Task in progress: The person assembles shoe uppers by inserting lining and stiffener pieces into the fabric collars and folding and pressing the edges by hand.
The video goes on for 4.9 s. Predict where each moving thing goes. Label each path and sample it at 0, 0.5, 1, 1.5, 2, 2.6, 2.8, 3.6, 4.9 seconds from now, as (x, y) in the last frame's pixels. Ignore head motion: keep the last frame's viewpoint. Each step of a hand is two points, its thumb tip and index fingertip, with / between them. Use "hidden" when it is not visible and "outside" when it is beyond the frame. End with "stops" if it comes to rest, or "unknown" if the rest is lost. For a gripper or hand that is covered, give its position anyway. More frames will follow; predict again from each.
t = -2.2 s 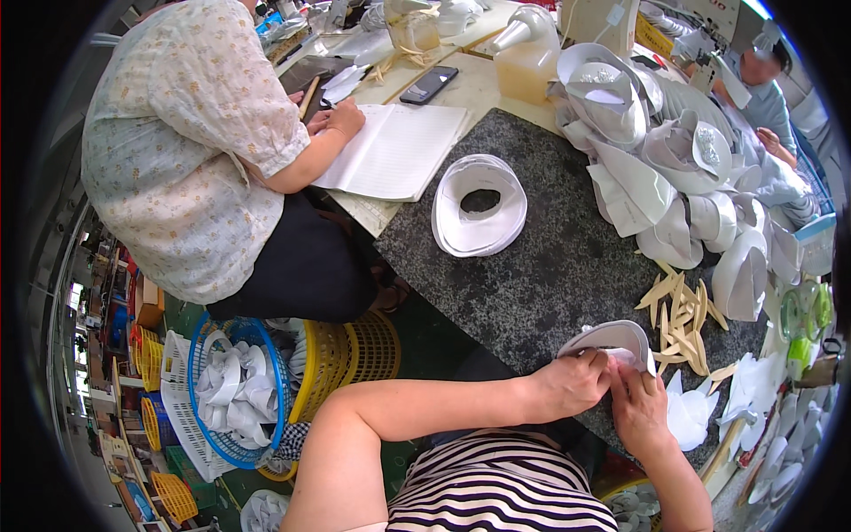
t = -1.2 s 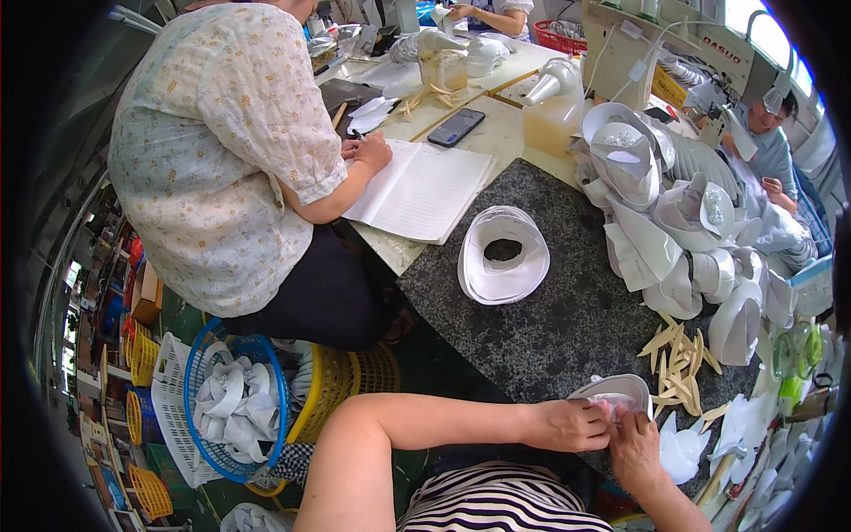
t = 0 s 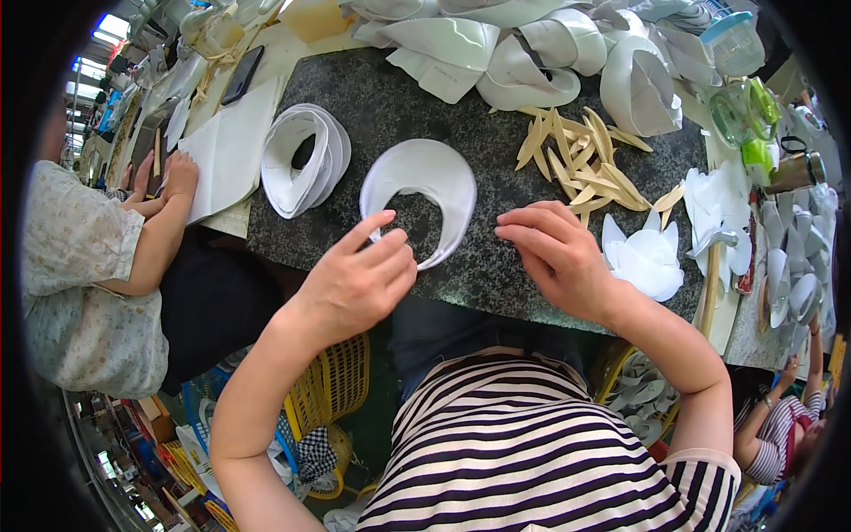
white shoe upper with rhinestone bow: (419, 199) (466, 246) (442, 226) (488, 254) (467, 237) (416, 213) (397, 213) (375, 202) (439, 223)
wooden-handled hammer: (713, 270) (713, 270) (713, 270) (735, 249) (501, 273) (614, 236) (604, 226) (579, 242) (710, 276)
left hand: (394, 281)/(405, 266) (449, 331)/(455, 296) (423, 308)/(430, 287) (460, 310)/(466, 295) (439, 306)/(448, 279) (413, 276)/(408, 269) (364, 237)/(379, 251) (325, 228)/(344, 249) (430, 293)/(441, 265)
right hand: (526, 252)/(504, 230) (498, 312)/(464, 282) (615, 257)/(609, 229) (725, 262)/(735, 244) (488, 285)/(483, 258) (614, 249)/(610, 222) (581, 250)/(570, 220) (564, 257)/(545, 236) (483, 298)/(455, 265)

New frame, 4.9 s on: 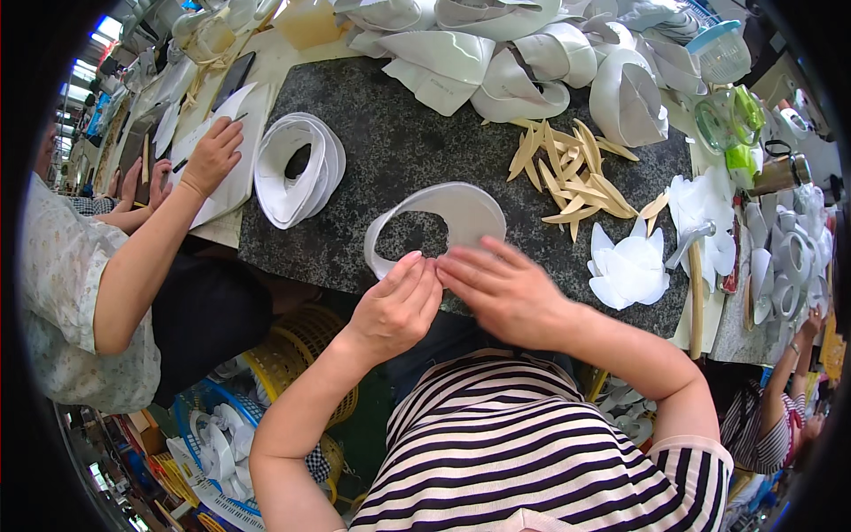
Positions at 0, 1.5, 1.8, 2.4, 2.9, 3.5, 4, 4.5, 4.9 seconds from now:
white shoe upper with rhinestone bow: (436, 229) (264, 199) (202, 143) (296, 147) (282, 166) (305, 88) stops
white shoe upper with rhinestone bow: hidden hidden hidden hidden (680, 57) (680, 57) (692, 61) (695, 78) (728, 88)
white shoe upper: hidden hidden hidden hidden (679, 65) (679, 65) (679, 65) (677, 96) (684, 101)
stack of white shoe uppers: (299, 169) (299, 169) (299, 169) (299, 169) (299, 160) (314, 98) stops
left hand: (426, 298)/(436, 270) (263, 153)/(278, 139) (267, 159)/(289, 140) (293, 156)/(269, 111) (278, 137)/(280, 111) (408, 148)/(442, 125) (388, 474)/(417, 446) (416, 494)/(454, 478) (599, 287)/(614, 270)
right hand: (477, 301)/(450, 270) (529, 247)/(511, 228) (505, 265)/(486, 251) (508, 290)/(491, 275) (554, 264)/(540, 238) (684, 68)/(692, 54) (686, 82)/(682, 75) (719, 113)/(708, 98) (717, 131)/(709, 119)

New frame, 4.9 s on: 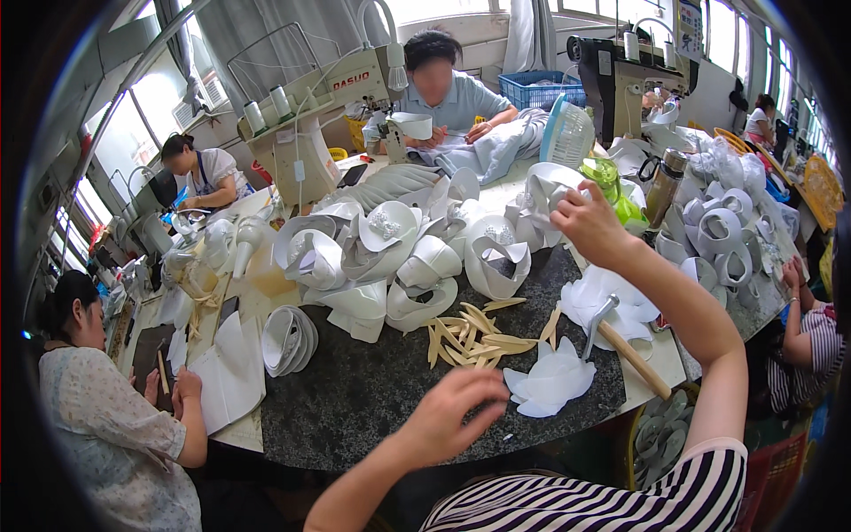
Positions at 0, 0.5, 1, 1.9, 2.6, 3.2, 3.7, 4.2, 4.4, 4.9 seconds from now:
white shoe upper with rhinestone bow: (553, 189) (587, 162) (445, 362) (390, 395) (390, 395) (396, 392) (412, 393) (415, 396) (427, 396) (427, 396)
white shoe upper: (537, 223) (515, 203) stops
thin white lining piece: hidden hidden hidden (549, 386) (531, 401) (441, 452) (460, 458) (459, 449) (463, 446) (473, 434)
left hand: (501, 411)/(505, 396) (536, 282)/(520, 246) (396, 362)/(388, 352) (530, 413)/(516, 394) (507, 423)/(495, 418) (386, 431)/(385, 422) (419, 443)/(406, 436) (360, 433)/(365, 433) (378, 494)/(379, 494) (407, 491)/(398, 501)
right hand: (570, 226)/(561, 222) (595, 206)/(600, 185) (511, 360)/(493, 330) (552, 398)/(553, 385) (513, 405)/(507, 388) (436, 446)/(434, 439) (443, 452)/(440, 445) (447, 448)/(439, 441) (450, 449)/(445, 442) (454, 430)/(448, 423)

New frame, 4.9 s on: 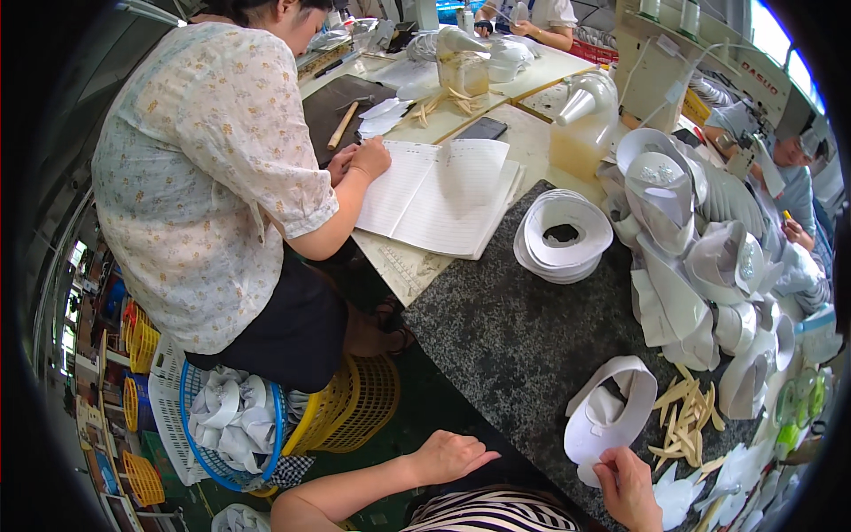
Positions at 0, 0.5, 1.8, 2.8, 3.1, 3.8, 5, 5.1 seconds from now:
white shoe upper with rhinestone bow: (610, 410) (610, 410) (589, 397) (585, 398) (585, 395) (599, 408) (593, 451) (592, 441)
thin white lining piece: (590, 473) (586, 472) (575, 425) (569, 428) (571, 424) (596, 434) hidden hidden
left hand: (489, 459)/(471, 457) (509, 477)/(504, 479) (579, 413)/(570, 415) (547, 421)/(535, 414) (538, 431)/(537, 444) (606, 373)/(627, 336) (593, 468)/(615, 418) (587, 461)/(609, 418)
right hand: (600, 470)/(604, 460) (591, 460)/(592, 451) (611, 431)/(616, 429) (600, 441)/(614, 436) (627, 446)/(632, 431) (693, 437)/(691, 426) (623, 445)/(640, 423) (625, 437)/(635, 424)

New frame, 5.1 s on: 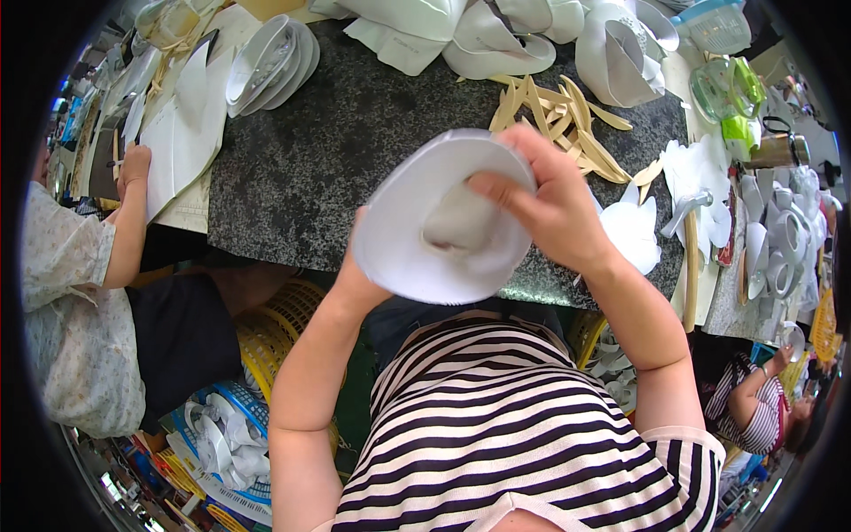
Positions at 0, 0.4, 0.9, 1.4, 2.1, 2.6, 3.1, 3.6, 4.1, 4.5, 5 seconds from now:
white shoe upper with rhinestone bow: (445, 217) (461, 182) (431, 227) (423, 301) (423, 298) (367, 247) (430, 220) (540, 220) (536, 225) (531, 215) (406, 273)
tan stiffener strip: hidden hidden hidden (495, 214) (462, 203) (510, 206) (484, 205) (471, 242) (464, 242) (453, 241) (438, 241)
left hand: (437, 243)/(429, 177) (446, 227)/(447, 175) (398, 219)/(420, 179) (444, 245)/(443, 188) (433, 249)/(444, 214) (427, 206)/(405, 200) (426, 223)/(439, 218) (442, 240)/(457, 214) (443, 234)/(454, 211) (450, 228)/(464, 214) (434, 235)/(430, 200)
right hand: (468, 188)/(480, 166) (480, 157)/(455, 146) (472, 178)/(468, 177) (490, 246)/(470, 204) (472, 224)/(448, 192) (511, 168)/(475, 179) (488, 208)/(480, 202) (503, 235)/(494, 193) (509, 215)/(478, 194) (493, 243)/(471, 201) (476, 241)/(493, 208)

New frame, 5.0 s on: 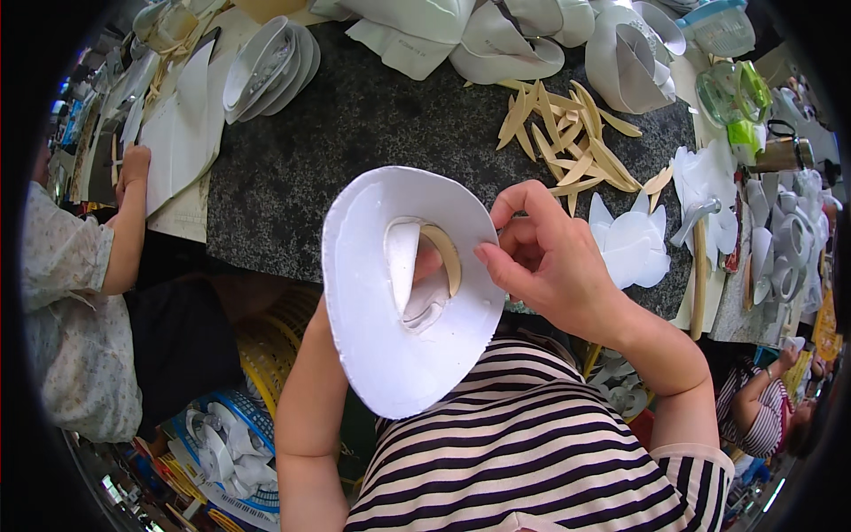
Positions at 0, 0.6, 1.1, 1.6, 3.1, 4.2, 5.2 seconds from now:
white shoe upper with rhinestone bow: (412, 289) (529, 282) (562, 287) (412, 327) (546, 266) (545, 281) (502, 153)
tan stiffener strip: (445, 255) hidden hidden hidden hidden hidden (441, 218)
left hand: (441, 250)/(437, 213) (463, 245)/(469, 250) (474, 252)/(480, 244) unknown
right hand: (486, 256)/(504, 221) (507, 304)/(478, 287) (522, 268)/(493, 243) (503, 349)/(480, 317) (512, 259)/(499, 222) (504, 299)/(484, 253) (504, 261)/(479, 215)

